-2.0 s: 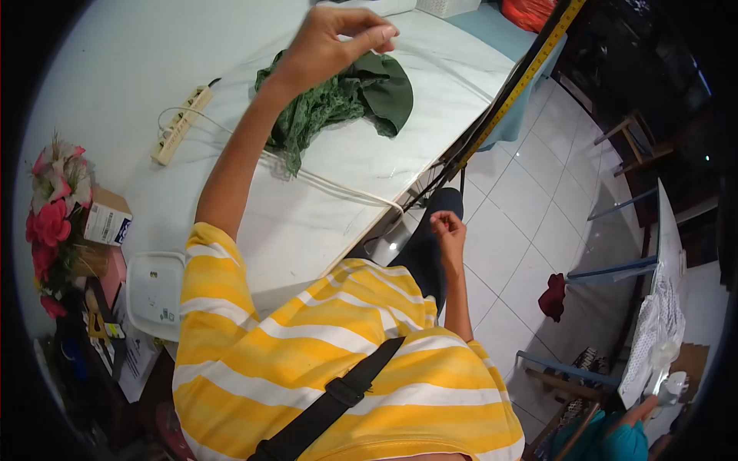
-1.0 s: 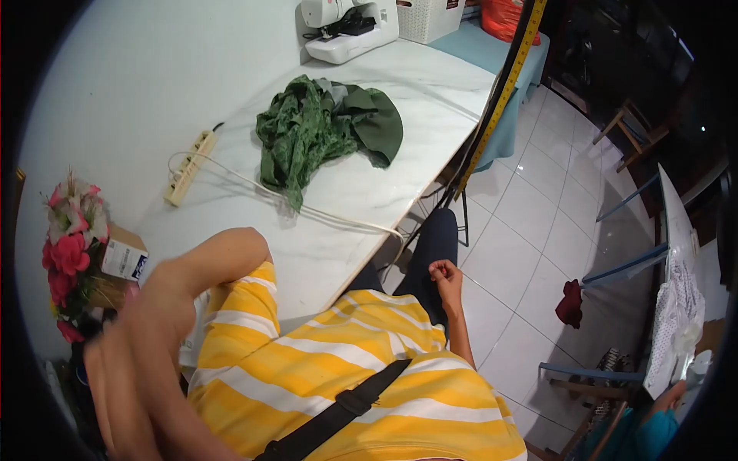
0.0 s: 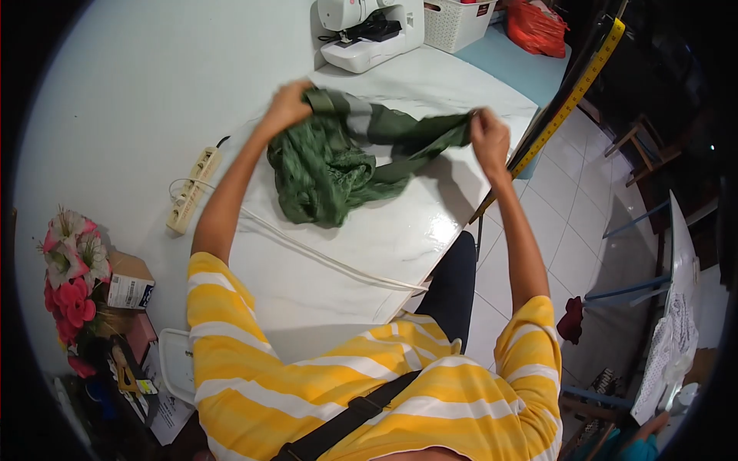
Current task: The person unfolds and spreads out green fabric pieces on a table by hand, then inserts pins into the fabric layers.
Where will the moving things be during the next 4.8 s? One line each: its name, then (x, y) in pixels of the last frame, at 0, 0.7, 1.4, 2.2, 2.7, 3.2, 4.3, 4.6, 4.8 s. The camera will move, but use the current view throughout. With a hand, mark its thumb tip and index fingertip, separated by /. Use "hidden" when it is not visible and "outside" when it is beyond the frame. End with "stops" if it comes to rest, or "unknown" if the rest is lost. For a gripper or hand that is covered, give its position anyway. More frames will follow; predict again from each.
green lace garment: (352, 150) (339, 150) (352, 144) (370, 146) (368, 152) (367, 162) (375, 171) (371, 167) (363, 168)
bunch of long rulers: (557, 109) (557, 109) (557, 109) (557, 109) (557, 109) (557, 109) (553, 120) (548, 125) (543, 127)
small red-handled seam ripper: hidden hidden hidden (455, 179) (460, 165) (474, 154) hidden hidden hidden
left hand: (304, 105)/(312, 86) (238, 127)/(248, 121) (332, 170)/(333, 164) (356, 86)/(363, 75) (347, 112)/(340, 59) (326, 149)/(326, 123) (340, 163)/(337, 145) stops
right hand: (474, 120)/(472, 118) (413, 214)/(409, 205) (483, 131)/(488, 134) (441, 175)/(436, 175) (452, 164)/(448, 150) (467, 156)/(467, 144) (528, 138)/(523, 135) stops

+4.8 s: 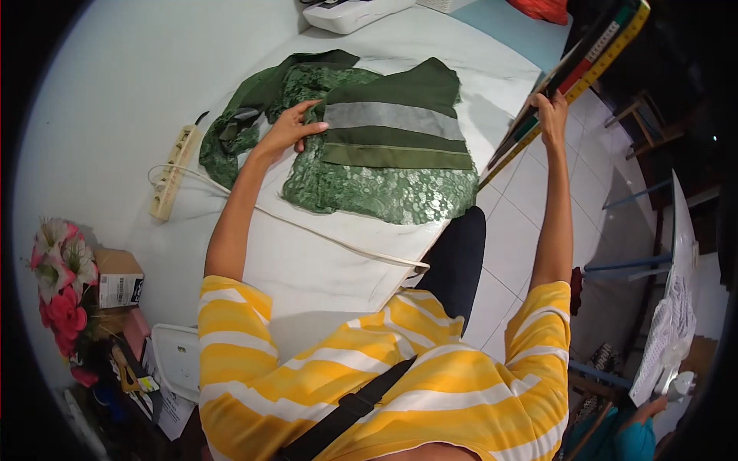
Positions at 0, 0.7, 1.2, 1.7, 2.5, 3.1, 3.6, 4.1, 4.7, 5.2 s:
left hand: (326, 127)/(323, 105) (314, 124)/(314, 101) (318, 131)/(316, 94) (323, 137)/(324, 97) (351, 147)/(348, 114) (353, 161)/(349, 162) (338, 127)/(348, 132) (332, 125)/(335, 128) (347, 145)/(343, 140) (344, 146)/(343, 138)
right hand: (534, 97)/(532, 100) (532, 110)/(529, 110) (527, 127)/(534, 123) (456, 158)/(461, 156) (356, 172)/(367, 170) (402, 171)/(409, 178) (339, 211)/(336, 200) (391, 173)/(391, 154) (391, 174)/(392, 156) (387, 170)/(388, 162)

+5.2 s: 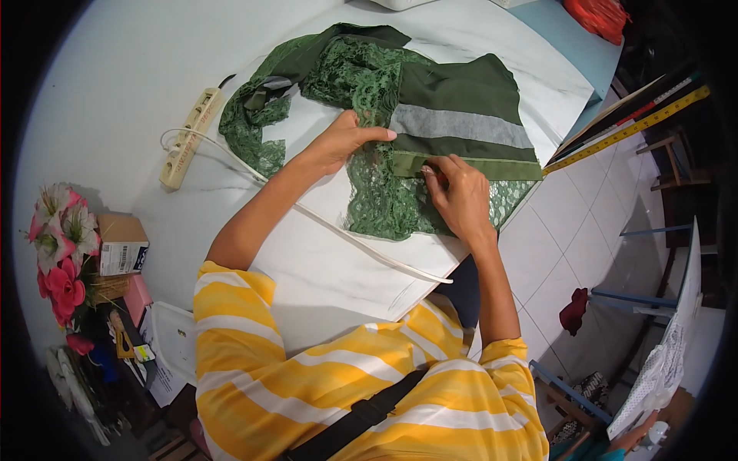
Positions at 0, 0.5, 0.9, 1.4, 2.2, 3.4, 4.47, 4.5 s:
green lace garment: (394, 121) (382, 116) (386, 117) (388, 115) (388, 112) (382, 107) stops
small red-handled seam ripper: hidden (414, 130) (425, 127) (429, 126) (426, 127) (424, 93) (410, 110) (413, 107)
left hand: (388, 138)/(387, 129) (392, 139)/(394, 131) (387, 133)/(389, 127) (394, 128)/(395, 125) (393, 126)/(395, 125) (392, 117)/(395, 109) (391, 123)/(392, 112) (390, 125)/(392, 114)
right hand: (431, 173)/(433, 165) (400, 128)/(406, 130) (410, 126)/(411, 130) (412, 125)/(413, 129) (410, 129)/(413, 131) (418, 101)/(423, 100) (412, 114)/(412, 110) (413, 114)/(412, 109)

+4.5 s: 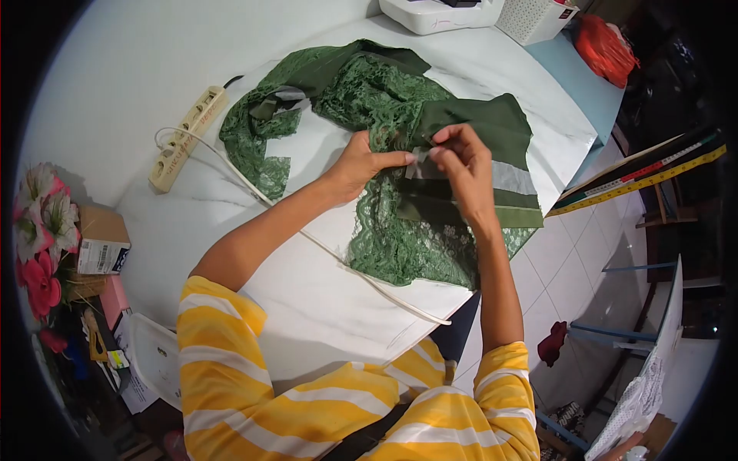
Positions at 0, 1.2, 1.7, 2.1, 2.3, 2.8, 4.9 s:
green lace garment: (398, 141) (411, 161) (409, 167) (409, 165) (408, 165) (395, 156) (397, 157)
small red-handled seam ripper: (436, 145) (560, 372) (552, 399) (548, 417) (545, 419) (440, 142) (424, 151)
left hand: (409, 160)/(411, 148) (407, 149)/(408, 140) (405, 153)/(408, 142) (405, 154)/(399, 139) (404, 152)/(396, 138) (406, 145)/(402, 138) (403, 146)/(396, 140)
right hand: (434, 152)/(434, 147) (571, 441)/(572, 437) (545, 450)/(555, 454) (524, 455)/outside outside (434, 146)/(437, 148) (430, 156)/(432, 156)

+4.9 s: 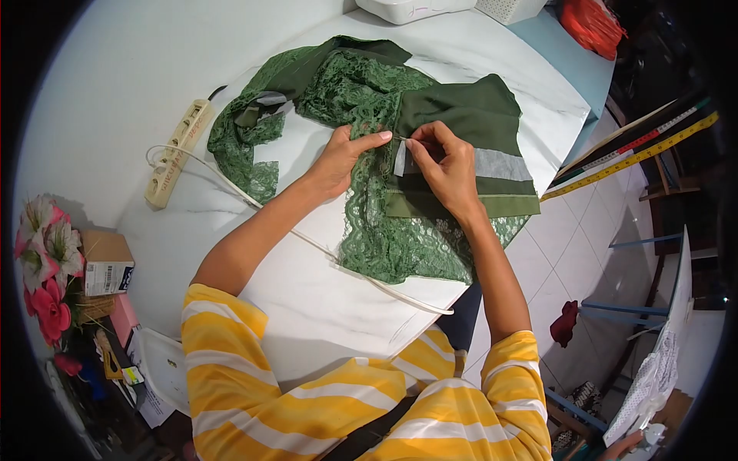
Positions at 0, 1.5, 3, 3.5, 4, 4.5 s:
small red-handled seam ripper: (408, 141) (408, 140) (404, 146) (419, 130) (414, 119) (416, 126)
left hand: (386, 138)/(380, 133) (387, 139)/(385, 133) (388, 143)/(388, 135) (386, 132)/(388, 133) (393, 120)/(392, 122) (386, 123)/(390, 122)
right hand: (415, 146)/(418, 145) (415, 146)/(418, 147) (411, 149)/(414, 146) (427, 138)/(428, 136) (421, 127)/(423, 126) (418, 130)/(420, 127)

